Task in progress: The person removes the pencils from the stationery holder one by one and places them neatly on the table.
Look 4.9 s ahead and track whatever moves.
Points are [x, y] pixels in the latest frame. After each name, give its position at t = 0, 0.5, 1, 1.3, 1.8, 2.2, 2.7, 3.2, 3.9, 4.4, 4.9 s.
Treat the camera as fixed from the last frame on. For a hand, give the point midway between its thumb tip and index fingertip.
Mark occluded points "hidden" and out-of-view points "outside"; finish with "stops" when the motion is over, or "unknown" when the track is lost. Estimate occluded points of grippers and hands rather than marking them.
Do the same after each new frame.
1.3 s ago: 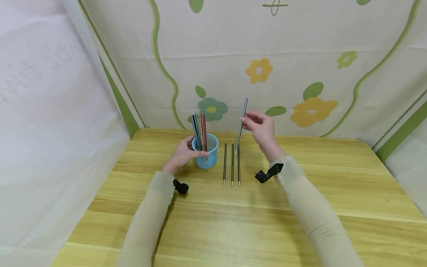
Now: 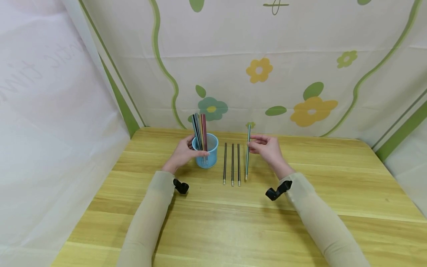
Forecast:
teal striped pencil: [248, 153] [247, 160] [247, 163] [247, 164] [246, 165] [246, 165] [246, 165] [246, 166] [246, 166] [246, 166] hidden
right hand: [249, 140] [248, 149] [247, 151] [247, 153] [245, 154] [245, 154] [245, 154] [247, 149] [233, 133] [214, 129] unknown

